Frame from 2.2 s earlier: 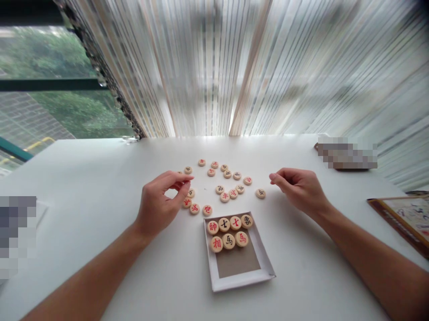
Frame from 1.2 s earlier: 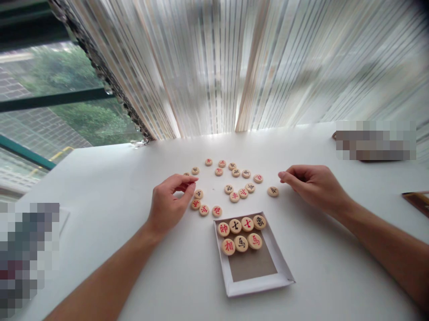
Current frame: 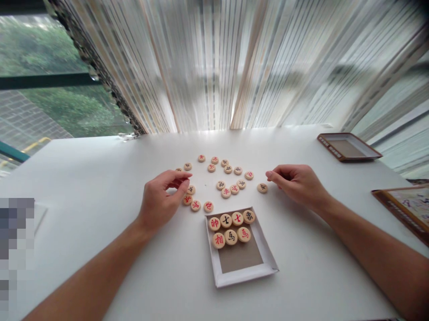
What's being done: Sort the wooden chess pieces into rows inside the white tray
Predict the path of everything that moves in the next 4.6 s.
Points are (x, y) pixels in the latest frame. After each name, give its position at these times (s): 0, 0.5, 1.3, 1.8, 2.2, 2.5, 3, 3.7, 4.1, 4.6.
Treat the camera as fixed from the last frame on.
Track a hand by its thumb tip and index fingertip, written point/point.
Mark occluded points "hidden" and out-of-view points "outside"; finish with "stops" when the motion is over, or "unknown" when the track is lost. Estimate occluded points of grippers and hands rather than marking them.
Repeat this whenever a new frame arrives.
left hand: (188, 182)/(191, 177) (189, 183)/(192, 178) (189, 182)/(191, 177) (191, 182)/(192, 177) (191, 183)/(193, 179) (191, 184)/(193, 179) (192, 185)/(194, 180) (193, 184)/(193, 179) (191, 182)/(192, 178) (188, 168)/(189, 165)
right hand: (265, 173)/(270, 185) (264, 173)/(270, 186) (264, 175)/(272, 187) (264, 176)/(272, 188) (264, 176)/(268, 186) (264, 175)/(263, 180) (263, 177)/(262, 181) (262, 177)/(262, 183) (262, 177)/(262, 183) (259, 170)/(259, 176)

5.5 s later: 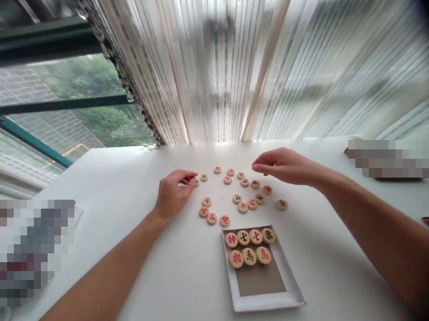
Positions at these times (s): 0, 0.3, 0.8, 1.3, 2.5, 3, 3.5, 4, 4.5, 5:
round wooden chess piece with black 車 character: (255, 185) (255, 185) (255, 185) (255, 185) (249, 192) (247, 218) (249, 224) (248, 219) (254, 226) (251, 227)
left hand: (195, 178)/(197, 175) (200, 182)/(205, 181) (206, 189)/(211, 188) (207, 189)/(211, 189) (237, 206)/(237, 198) (245, 222)/(253, 219) (250, 224)/(256, 222) (246, 221)/(253, 209) (251, 233)/(259, 217) (256, 241)/(261, 222)
right hand: (253, 168)/(255, 172) (260, 169)/(263, 170) (265, 173)/(268, 173) (258, 182)/(258, 179) (246, 197)/(245, 187) (247, 229)/(250, 215) (247, 229)/(250, 220) (249, 225)/(248, 211) (249, 247)/(254, 221) (249, 241)/(254, 228)

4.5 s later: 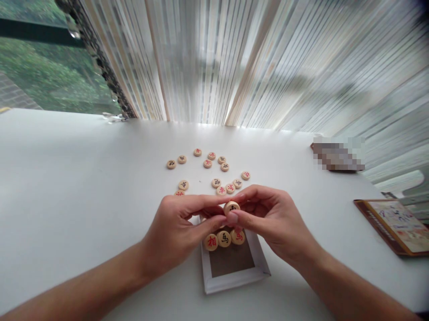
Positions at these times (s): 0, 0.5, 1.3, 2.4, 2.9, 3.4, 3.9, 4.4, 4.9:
left hand: (227, 218)/(238, 201) (232, 225)/(239, 206) (229, 210)/(237, 198) (227, 213)/(227, 196) (226, 214)/(226, 195) (227, 216)/(229, 200) (230, 224)/(238, 208) (233, 227)/(238, 213) (233, 227)/(235, 212)
right hand: (226, 233)/(232, 205) (227, 226)/(232, 212) (230, 219)/(228, 195) (226, 228)/(230, 196) (225, 228)/(227, 196) (224, 215)/(225, 211) (219, 240)/(226, 220) (225, 221)/(227, 226) (226, 246)/(228, 220)

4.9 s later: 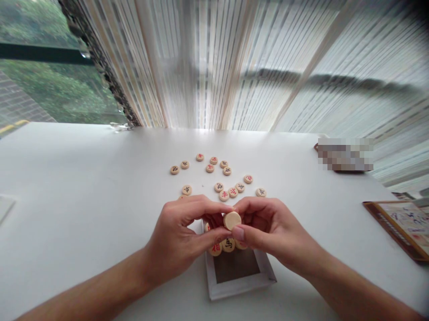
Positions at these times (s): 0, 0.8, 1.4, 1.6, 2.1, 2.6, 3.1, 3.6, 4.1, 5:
round wooden chess piece with black 車 character: (232, 221) (232, 223) (237, 227) (234, 228) (232, 219) (231, 216) (230, 220) (232, 226) (264, 231) (252, 240)
left hand: (236, 232)/(237, 217) (236, 237)/(238, 218) (232, 233)/(245, 226) (236, 236)/(243, 223) (237, 235)/(238, 212) (231, 227)/(234, 207) (221, 225)/(225, 228) (222, 230)/(228, 228) (210, 207)/(216, 208) (212, 208)/(219, 209)
right hand: (229, 251)/(230, 225) (230, 234)/(226, 228) (220, 246)/(234, 237) (227, 232)/(234, 237) (231, 230)/(229, 222) (227, 232)/(228, 221) (228, 234)/(226, 221) (233, 230)/(230, 224) (265, 238)/(264, 232) (257, 248)/(251, 242)

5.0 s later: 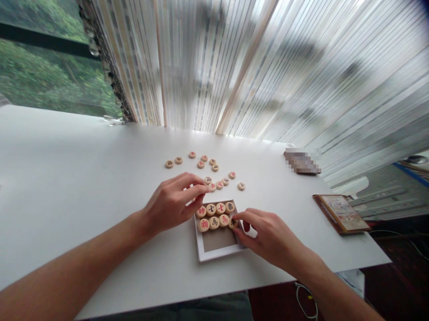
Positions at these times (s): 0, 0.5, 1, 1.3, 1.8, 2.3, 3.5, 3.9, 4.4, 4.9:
left hand: (204, 193)/(210, 193) (203, 192)/(209, 194) (203, 191)/(209, 194) (203, 193)/(209, 194) (209, 203)/(211, 206) (215, 225)/(209, 225) (215, 228)/(211, 223) (205, 230)/(200, 222) (206, 228)/(205, 224) (205, 225)/(204, 224)
right hand: (237, 227)/(232, 224) (237, 223)/(232, 223) (230, 227)/(228, 221) (226, 226)/(227, 221) (225, 228)/(226, 222) (224, 223)/(226, 221) (223, 226)/(223, 224) (226, 225)/(224, 221) (224, 228)/(222, 225) (222, 230)/(221, 229)

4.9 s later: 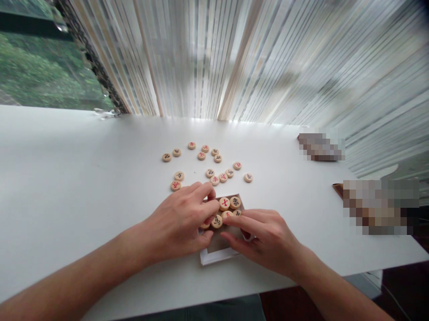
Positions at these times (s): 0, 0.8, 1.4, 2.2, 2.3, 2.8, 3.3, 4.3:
left hand: (207, 224)/(205, 224) (202, 216)/(194, 216) (204, 220)/(195, 219) (205, 218)/(196, 217) (205, 218)/(197, 217) (191, 177)/(185, 187) (177, 162)/(172, 174) (191, 172)/(187, 182)
right hand: (226, 230)/(225, 228) (225, 231)/(225, 230) (224, 227)/(222, 229) (231, 221)/(229, 219) (231, 222)/(230, 219) (257, 188)/(253, 186) (233, 169)/(228, 164) (219, 175)/(215, 167)

